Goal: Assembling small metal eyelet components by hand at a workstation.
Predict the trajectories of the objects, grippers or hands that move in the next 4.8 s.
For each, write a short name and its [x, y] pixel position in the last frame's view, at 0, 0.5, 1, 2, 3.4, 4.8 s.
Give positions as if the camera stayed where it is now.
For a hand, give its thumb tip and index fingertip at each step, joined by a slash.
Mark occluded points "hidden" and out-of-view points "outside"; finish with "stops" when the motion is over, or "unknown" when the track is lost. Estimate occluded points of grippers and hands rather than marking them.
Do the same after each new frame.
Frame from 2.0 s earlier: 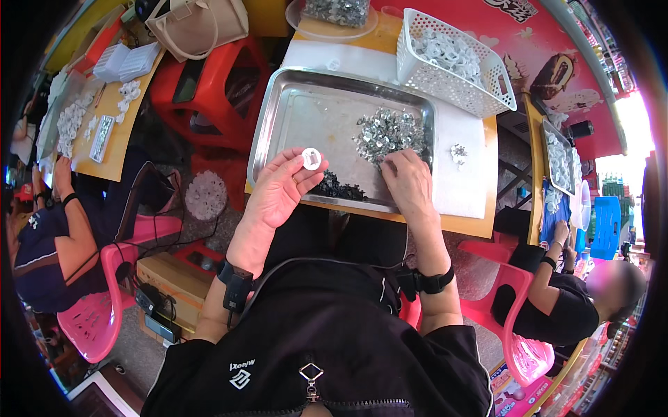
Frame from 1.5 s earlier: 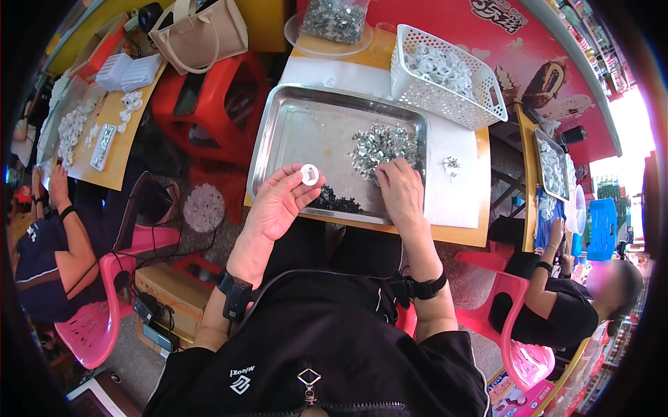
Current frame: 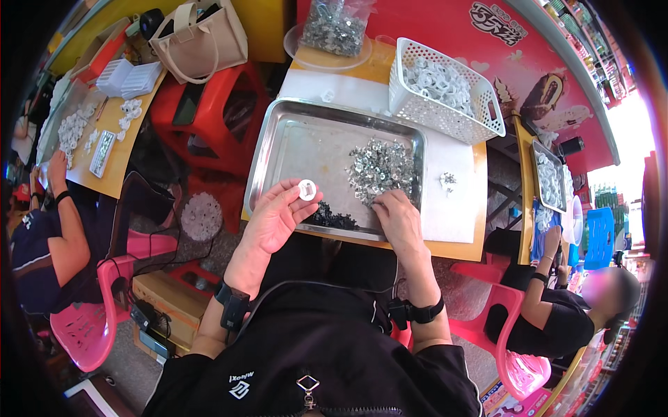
white round plastic cap: [307, 190] [307, 186] [308, 188] [353, 217] [349, 224] [342, 212]
small silver metal piece: hidden hidden [377, 198] [362, 208] [352, 204] hidden
left hand: [295, 186]/[302, 181] [292, 184]/[303, 178] [293, 185]/[304, 178] [341, 210]/[352, 205] [342, 207]/[354, 209] [335, 206]/[348, 205]
right hand: [376, 204]/[378, 199] [375, 213]/[378, 203] [382, 204]/[379, 199] [371, 201]/[365, 193] [355, 208]/[359, 203] [344, 225]/[346, 218]

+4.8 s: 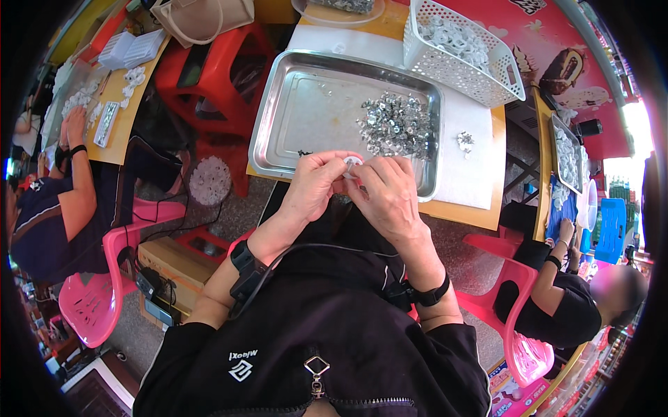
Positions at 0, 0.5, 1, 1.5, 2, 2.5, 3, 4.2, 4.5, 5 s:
white round plastic cap: [352, 165] [354, 169] [355, 172] [362, 168] [358, 168] [347, 164] [247, 129] [332, 151] [341, 157] [346, 161]
small black plastic insert: hidden hidden hidden hidden hidden hidden hidden [374, 143] [381, 144] [363, 158]
left hand: [345, 158]/[359, 158] [346, 163]/[361, 163] [351, 167]/[364, 168] [351, 163]/[369, 159] [348, 164]/[364, 159] [336, 159]/[354, 154] [229, 129]/[245, 117] [313, 142]/[331, 134] [322, 147]/[342, 142] [329, 147]/[349, 148]
right hand: [354, 180]/[357, 171] [356, 182]/[358, 175] [357, 185]/[359, 177] [366, 182]/[365, 167] [361, 183]/[360, 167] [349, 179]/[348, 162] [305, 149]/[305, 145] [381, 143]/[373, 134] [387, 147]/[382, 141] [369, 159]/[370, 149]

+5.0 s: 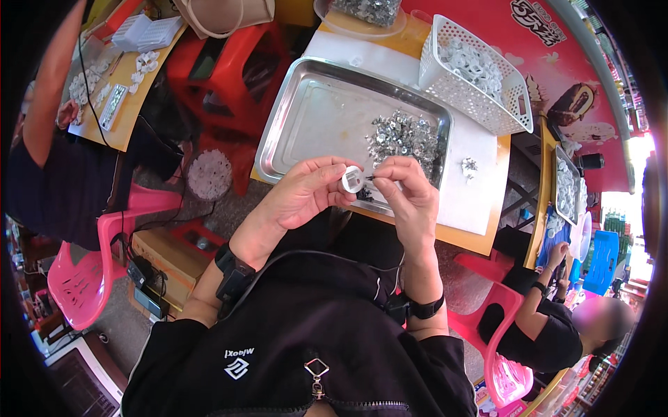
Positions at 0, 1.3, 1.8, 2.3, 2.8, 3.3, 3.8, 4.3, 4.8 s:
white round plastic cap: [353, 179] [358, 184] [357, 190] [351, 184] [341, 189] [337, 196] [350, 175] [357, 180] hidden
small black plastic insert: [369, 178] [357, 180] [355, 180] [352, 180] [342, 183] hidden hidden hidden hidden
left hand: [337, 164]/[357, 166] [346, 177]/[355, 172] [348, 188]/[352, 183] [338, 163]/[358, 180] [334, 160]/[350, 186] [334, 165]/[342, 196] [337, 172]/[348, 167] [344, 188]/[341, 182] [316, 154]/[313, 138]
right hand: [376, 180]/[378, 171] [356, 184]/[361, 176] [359, 188]/[367, 188] [358, 184]/[359, 181] [351, 193]/[349, 178] [346, 199]/[344, 191] [356, 184]/[363, 180] [362, 191]/[366, 189] [481, 83]/[488, 74]

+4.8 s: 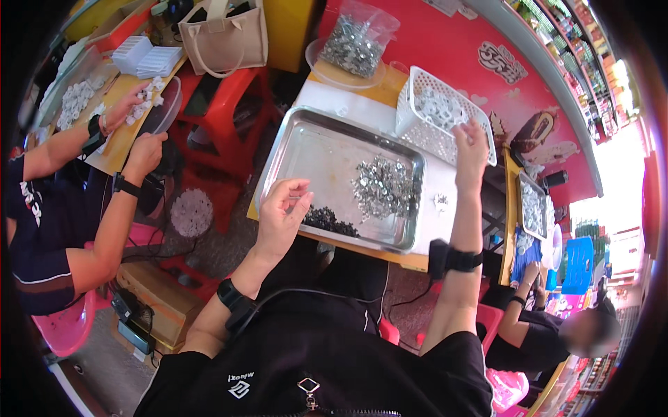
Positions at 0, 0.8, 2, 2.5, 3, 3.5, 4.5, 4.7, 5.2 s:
white round plastic cap: [341, 109] [343, 109] [335, 212] [334, 214] [360, 238] [342, 214] stops
small silver metal piece: hidden hidden [374, 211] [370, 211] [365, 211] [360, 212] [338, 215] hidden hidden
left hand: [310, 196]/[307, 182] [299, 185]/[303, 182] [322, 204]/[332, 203] [326, 208]/[335, 202] [356, 229]/[364, 229] [326, 203]/[341, 203] [327, 208]/[336, 204] [327, 210]/[334, 207] [331, 212]/[336, 211]
right hand: [450, 127]/[456, 118] [347, 112]/[345, 111] [382, 212]/[382, 208] [369, 216]/[368, 210] [395, 201]/[390, 195] [369, 208]/[365, 202] [344, 226]/[344, 215] stops

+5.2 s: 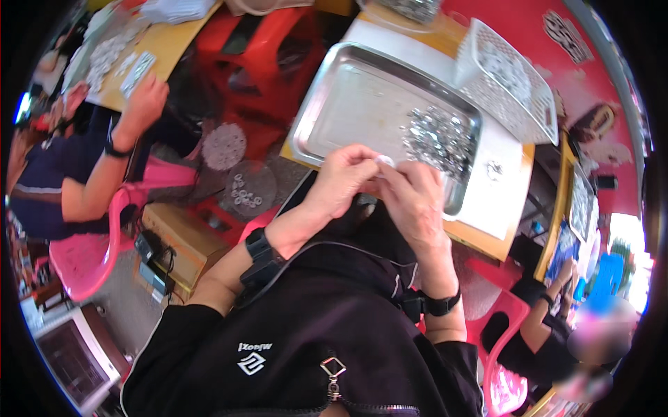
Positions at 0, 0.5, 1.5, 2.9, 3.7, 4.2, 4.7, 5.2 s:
white round plastic cap: [384, 164] [396, 160] [401, 172] [342, 127] [347, 130] [356, 137] [360, 145] [371, 160]
small black plastic insert: hidden hidden hidden hidden hidden [390, 149] [392, 156] [396, 161]
left hand: [378, 160]/[383, 160] [380, 159]/[391, 154] [389, 154]/[395, 154] [323, 121]/[342, 120] [327, 122]/[344, 120] [339, 131]/[350, 124] [344, 134]/[357, 132] [359, 146]/[370, 147]
right hand: [386, 181]/[386, 165] [397, 177]/[394, 158] [401, 175]/[403, 161] [427, 123]/[427, 119] [374, 157]/[377, 154] [393, 147]/[388, 140] [398, 156]/[396, 151] [401, 164]/[399, 159]

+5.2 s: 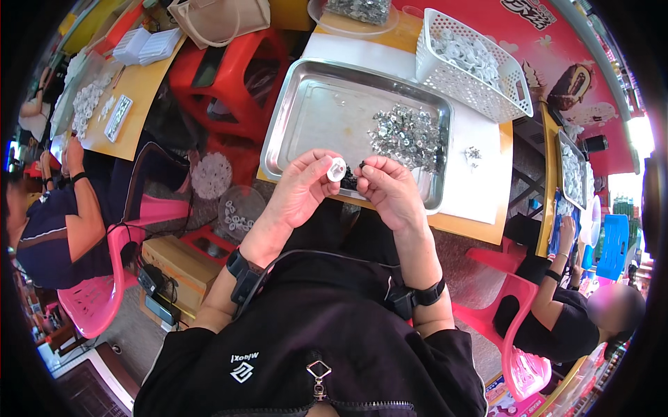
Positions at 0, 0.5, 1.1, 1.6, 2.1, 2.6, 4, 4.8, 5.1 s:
white round plastic cap: [336, 169] [342, 174] [344, 178] [343, 179] [344, 184] [347, 187] [356, 184] [345, 228] [337, 235]
small black plastic insert: [362, 165] [367, 167] [371, 164] [349, 175] [347, 177] [349, 180] [356, 180] [350, 223] hidden
left hand: [322, 157]/[334, 156] [330, 160]/[339, 163] [330, 160]/[341, 165] [331, 159]/[343, 170] [335, 164]/[344, 173] [339, 168]/[344, 178] [347, 181]/[347, 174] [335, 204]/[358, 215] [327, 204]/[349, 227]
right hand: [368, 167]/[365, 162] [374, 165]/[371, 164] [377, 165]/[372, 161] [354, 180]/[356, 171] [357, 182]/[359, 173] [358, 182]/[360, 176] [360, 183]/[366, 177] [354, 228]/[357, 222] [345, 234]/[343, 230]

